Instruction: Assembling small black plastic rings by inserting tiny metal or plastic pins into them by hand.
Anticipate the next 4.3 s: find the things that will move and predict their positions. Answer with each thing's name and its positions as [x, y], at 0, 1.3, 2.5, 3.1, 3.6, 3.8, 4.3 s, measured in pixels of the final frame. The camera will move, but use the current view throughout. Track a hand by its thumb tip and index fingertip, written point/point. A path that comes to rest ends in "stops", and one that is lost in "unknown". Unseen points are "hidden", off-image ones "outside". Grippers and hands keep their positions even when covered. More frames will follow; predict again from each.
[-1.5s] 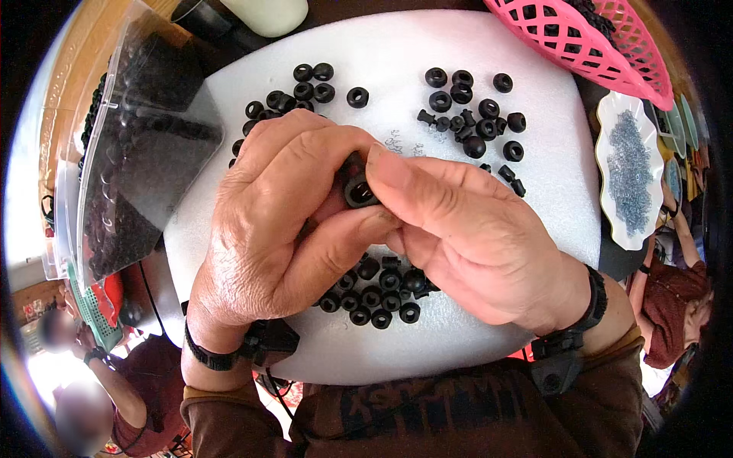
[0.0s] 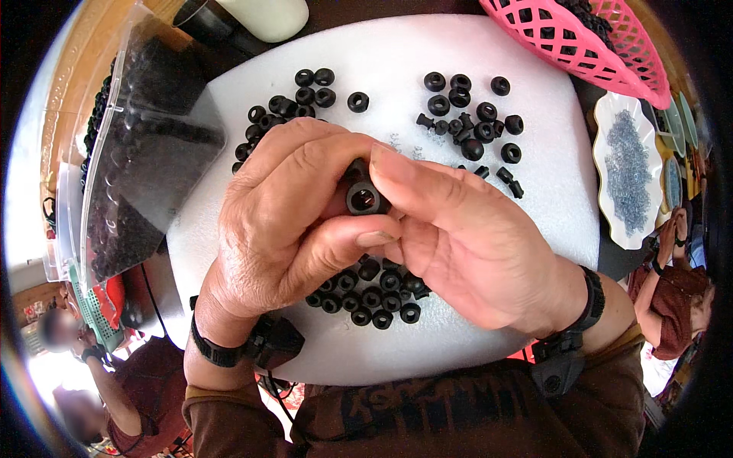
black plastic ring with pin: [364, 197] [361, 222] [365, 230] [370, 243] [380, 271] [379, 257] [376, 239]
left hand: [401, 266]/[357, 152] [402, 258]/[353, 157] [370, 233]/[333, 189] [389, 251]/[343, 193] [380, 260]/[344, 212] [396, 263]/[355, 199] [391, 277]/[355, 192]
right hand: [397, 156]/[327, 178] [404, 179]/[341, 206] [431, 212]/[345, 203] [414, 222]/[327, 204] [409, 238]/[331, 249] [436, 232]/[339, 238] [413, 201]/[332, 221]

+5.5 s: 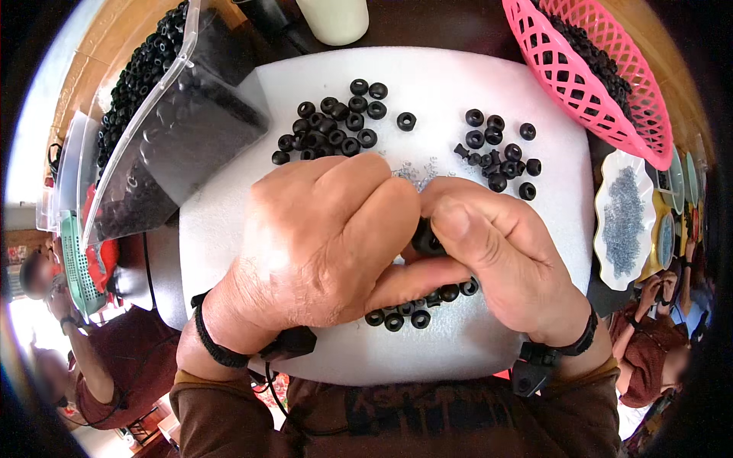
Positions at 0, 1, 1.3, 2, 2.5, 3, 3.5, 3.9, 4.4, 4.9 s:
black plastic ring with pin: [427, 237] [401, 283] [403, 298] [403, 254] [421, 241] [423, 229] [419, 221] [415, 233] [406, 251] [397, 266]
left hand: [441, 282]/[382, 220] [428, 265]/[345, 263] [433, 275]/[354, 272] [429, 276]/[371, 222] [429, 251]/[375, 209] [413, 227]/[394, 196] [428, 232]/[387, 196] [423, 245]/[364, 230] [415, 272]/[365, 208] [433, 291]/[349, 245]
right hand: [447, 215]/[408, 245] [437, 242]/[391, 291] [442, 260]/[393, 301] [450, 253]/[398, 260] [432, 273]/[428, 224] [427, 252]/[434, 213] [443, 228]/[420, 224] [454, 210]/[417, 248] [447, 225]/[399, 252] [433, 241]/[398, 265]

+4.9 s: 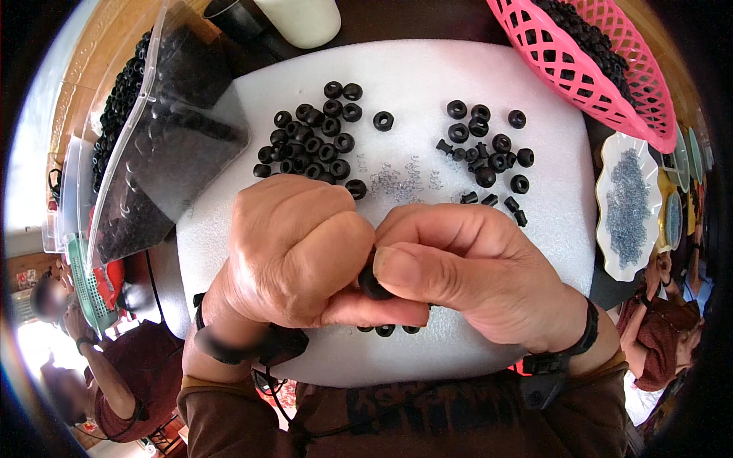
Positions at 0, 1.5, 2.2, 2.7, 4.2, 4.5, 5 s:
black plastic ring with pin: [372, 281] [384, 279] [386, 257] hidden hidden hidden hidden
small black plastic pin: [444, 147] [444, 147] [444, 147] [444, 147] [444, 147] [444, 147] [479, 150]
left hand: [417, 299]/[324, 260] [419, 253]/[346, 248] [428, 296]/[372, 220] [367, 250]/[344, 205] [436, 42]/[428, 45] [400, 166]/[403, 149] [413, 153]/[419, 140]
right hand: [400, 259]/[369, 282] [410, 259]/[394, 288] [417, 234]/[397, 265] [393, 216]/[377, 260] [352, 441]/[358, 410] [378, 414]/[400, 402] [371, 420]/[350, 414]

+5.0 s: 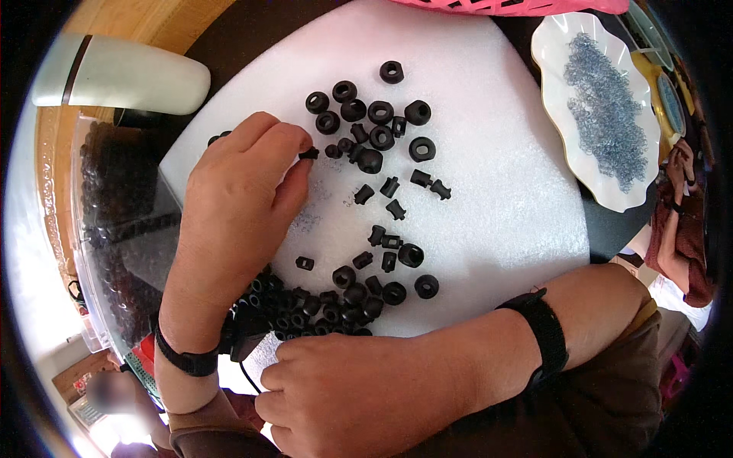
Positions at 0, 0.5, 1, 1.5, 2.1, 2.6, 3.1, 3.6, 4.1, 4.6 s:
round black plastic ring: [317, 102] [323, 106] [328, 109] [334, 113] [315, 128] [299, 142] [276, 234] [268, 246] [273, 246] [286, 263]
small black plastic pin: [308, 153] [200, 255] [270, 253] hidden hidden [297, 269] [254, 277] [252, 280] [250, 283] hidden
tiny metal spring: hidden hidden hidden hidden hidden [291, 264] [261, 264] [259, 268] [247, 260] hidden
left hand: [299, 168]/[298, 153] [206, 264]/[192, 251] [261, 264]/[253, 246] [293, 249]/[293, 232] [337, 206]/[331, 202] [278, 276]/[269, 268] [250, 283]/[232, 262] [251, 278]/[234, 267] [230, 272]/[221, 261] [248, 287]/[245, 270]
right hand: [317, 438]/[300, 432] [282, 129]/[287, 104] [306, 131]/[283, 122] [355, 126]/[352, 126] [341, 133]/[343, 134] [321, 150]/[290, 136] [255, 223]/[240, 190] [252, 251]/[244, 227] [281, 281]/[227, 236] [279, 302]/[223, 226]

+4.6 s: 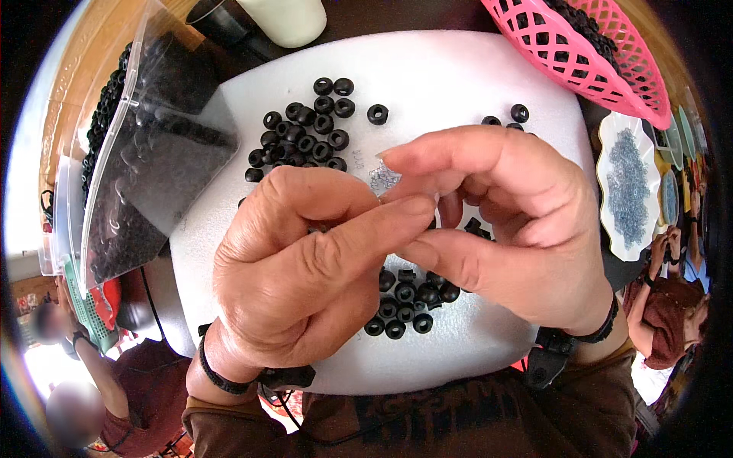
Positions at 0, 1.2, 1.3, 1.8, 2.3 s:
round black plastic ring: [429, 222] [423, 174] [421, 192] [430, 212] [428, 212]
tiny metal spring: hidden [416, 169] [414, 189] [422, 211] [420, 209]
left hand: [360, 241]/[404, 215] [381, 258]/[395, 244] [375, 254]/[389, 240] [364, 243]/[373, 207] [364, 240]/[388, 186]
right hand: [414, 261]/[395, 159] [452, 189]/[392, 177] [452, 210]/[395, 188] [457, 226]/[396, 214] [458, 234]/[392, 218]

